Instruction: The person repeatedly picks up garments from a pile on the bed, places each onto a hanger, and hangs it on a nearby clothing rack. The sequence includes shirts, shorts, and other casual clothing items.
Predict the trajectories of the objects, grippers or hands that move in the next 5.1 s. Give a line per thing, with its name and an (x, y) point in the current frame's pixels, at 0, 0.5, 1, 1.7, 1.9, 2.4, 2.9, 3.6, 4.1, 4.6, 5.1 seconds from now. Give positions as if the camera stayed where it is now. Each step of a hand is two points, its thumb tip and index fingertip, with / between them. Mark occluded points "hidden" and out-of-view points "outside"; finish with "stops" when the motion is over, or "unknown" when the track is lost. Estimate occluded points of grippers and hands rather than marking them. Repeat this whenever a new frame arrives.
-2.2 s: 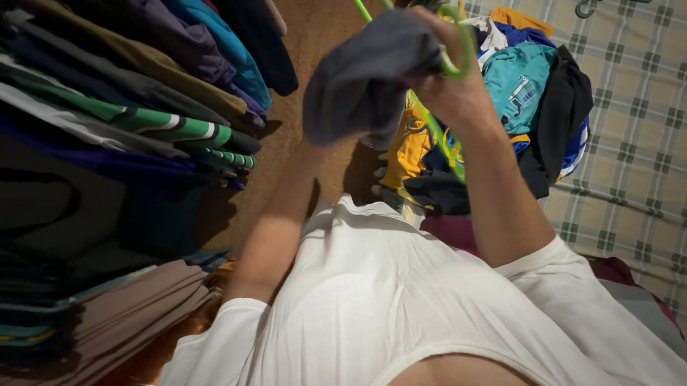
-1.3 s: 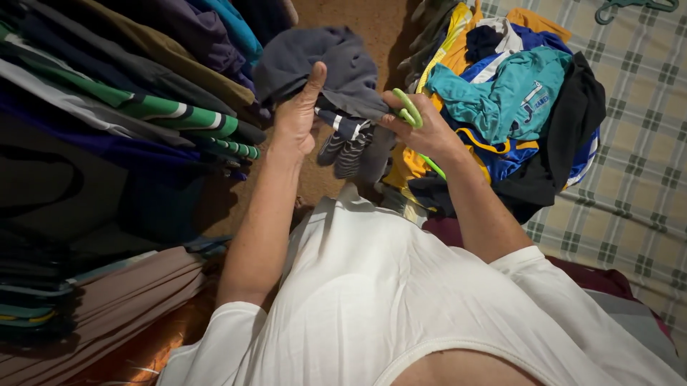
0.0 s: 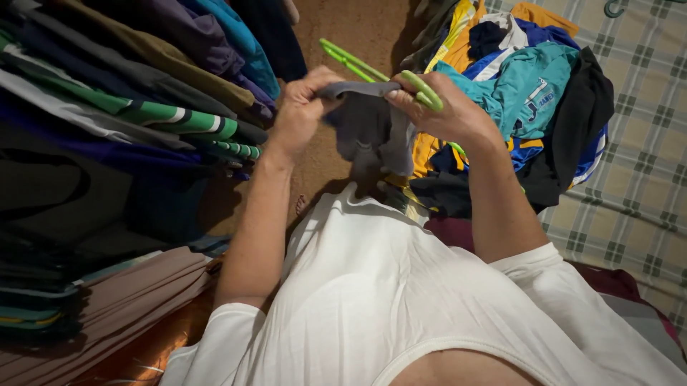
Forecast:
gray shirt with striped sleeves: (367, 123) (388, 120) (349, 135) (329, 144) (321, 147) (353, 177) (290, 192) (222, 134) (213, 118) (187, 172) (187, 172)
lime green hanger: (397, 88) (450, 91) (444, 68) (322, 113) (311, 139) (234, 186) (16, 233) outside outside outside outside
left hand: (344, 97)/(349, 93) (355, 111)/(394, 84) (348, 93)/(379, 56) (223, 114)/(235, 62) (195, 127)/(211, 75) (237, 182)/(257, 163) (115, 208)/(56, 161) outside outside outside outside
right hand: (388, 99)/(393, 98) (419, 61)/(420, 67) (498, 17)/outside (356, 127)/(339, 117) (345, 150)/(341, 143) (263, 182)/(285, 186) (122, 207)/(148, 219) outside outside outside outside

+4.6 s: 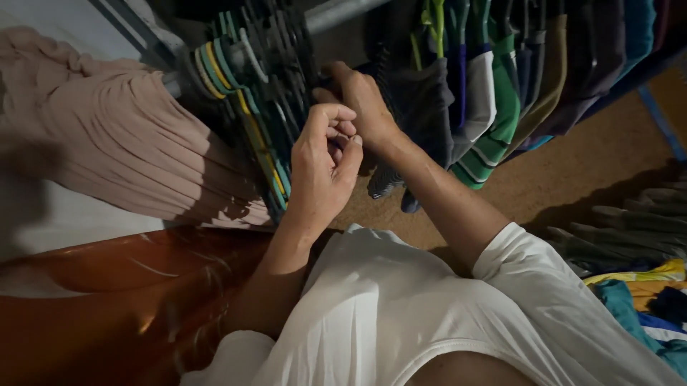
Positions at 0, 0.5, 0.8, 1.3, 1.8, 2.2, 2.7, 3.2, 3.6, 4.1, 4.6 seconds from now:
teal printed shirt: (639, 322) (639, 322) (639, 322) (639, 322) (639, 322) (639, 322) outside (672, 371) outside outside outside
black hanger: (317, 75) (414, 110) (546, 224) (662, 354) outside outside outside outside outside outside outside
left hand: (357, 138)/(350, 114) (399, 160)/(400, 136) (477, 216)/(492, 199) (611, 323)/(619, 316) outside/(614, 381) outside (664, 370)/(652, 361) (630, 353)/(614, 338) outside outside outside
right hand: (322, 92)/(326, 74) (412, 120)/(424, 109) (514, 218)/(527, 183) (660, 352)/(669, 343) outside outside outside outside outside outside outside

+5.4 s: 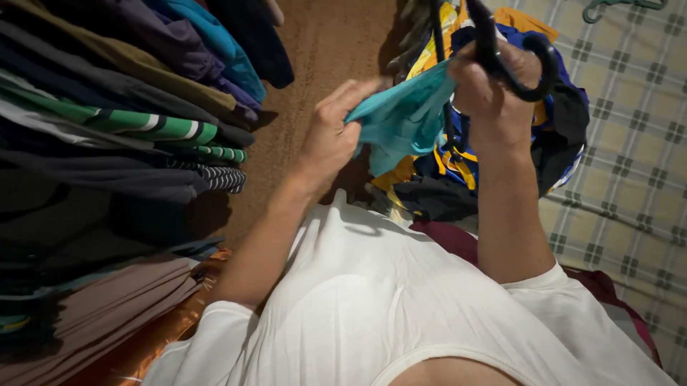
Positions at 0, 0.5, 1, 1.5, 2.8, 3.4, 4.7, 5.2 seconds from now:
teal printed shirt: (403, 118) (367, 123) (319, 119) (315, 138) (141, 226) (18, 173) (72, 195) (72, 195)
black hanger: (483, 54) (537, 47) (369, 80) (319, 135) outside outside hidden hidden
black hanger: hidden hidden hidden hidden hidden hidden outside (136, 213)
left hand: (352, 123)/(383, 88) (365, 97)/(390, 50) (253, 79)/(282, 43) (246, 129)/(270, 109) outside outside outside (97, 253)/(82, 240)
right hand: (461, 64)/(461, 66) (558, 28)/(522, 17) (390, 105)/(377, 95) (311, 149)/(310, 141) outside outside outside (175, 245)/(167, 229)

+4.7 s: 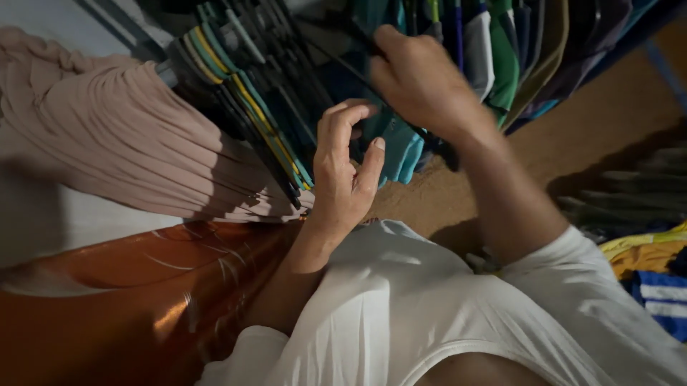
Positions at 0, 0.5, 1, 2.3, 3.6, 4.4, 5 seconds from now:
blue jersey with yellow trim: (660, 300) (660, 300) (660, 300) outside outside outside outside
black hanger: (376, 59) (549, 221) (682, 317) outside outside outside outside
left hand: (379, 139)/(368, 108) (520, 230)/(524, 213) (622, 295)/(629, 293) (604, 332)/(617, 327) outside outside outside
right hand: (377, 61)/(386, 56) (549, 267)/(541, 246) (650, 336)/(637, 332) outside outside outside outside

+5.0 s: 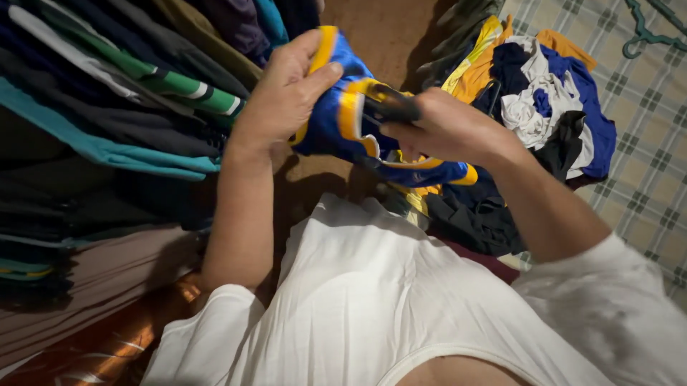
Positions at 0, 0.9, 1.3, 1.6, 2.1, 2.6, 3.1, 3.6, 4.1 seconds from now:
blue jersey with yellow trim: (354, 118) (353, 158) (307, 177) (272, 205) (203, 205) (119, 174) (113, 131) (130, 174) (130, 174)
black hanger: (392, 107) (259, 109) (183, 191) (92, 244) outside outside outside outside outside
left hand: (342, 64)/(346, 49) (307, 169)/(307, 159) (187, 140)/(186, 140) (69, 181)/(59, 171) outside/(1, 86) outside outside outside outside
right hand: (386, 130)/(391, 128) (323, 108)/(327, 125) (275, 179)/(281, 189) (211, 224)/(225, 234) (98, 205)/(102, 185) outside outside outside outside

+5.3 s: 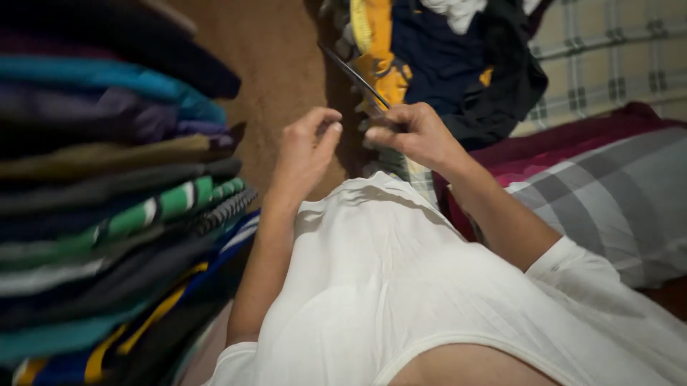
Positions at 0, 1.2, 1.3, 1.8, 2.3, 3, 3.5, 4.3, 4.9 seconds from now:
black hanger: (376, 96) (571, 93) (576, 84) (529, 43) (508, 68) (562, 26) (541, 27) outside (445, 3)
charcoal black garment: (505, 80) (548, 47) (607, 12) (595, 5) (584, 9) (514, 19) (518, 25) outside (422, 108)
left hand: (338, 125)/(338, 113) (506, 78)/(503, 74) (534, 29)/(538, 29) outside (522, 1)/outside (434, 22)/(434, 7) (493, 53)/(499, 42) (411, 90)/(415, 78) (365, 78)/(367, 71)
right hand: (373, 133)/(390, 140) (566, 88)/(551, 98) (564, 82)/(560, 86) (504, 66)/(509, 55) (506, 18)/(511, 27) (546, 22)/(549, 25) (508, 44)/(509, 10) outside (441, 75)/(437, 24)

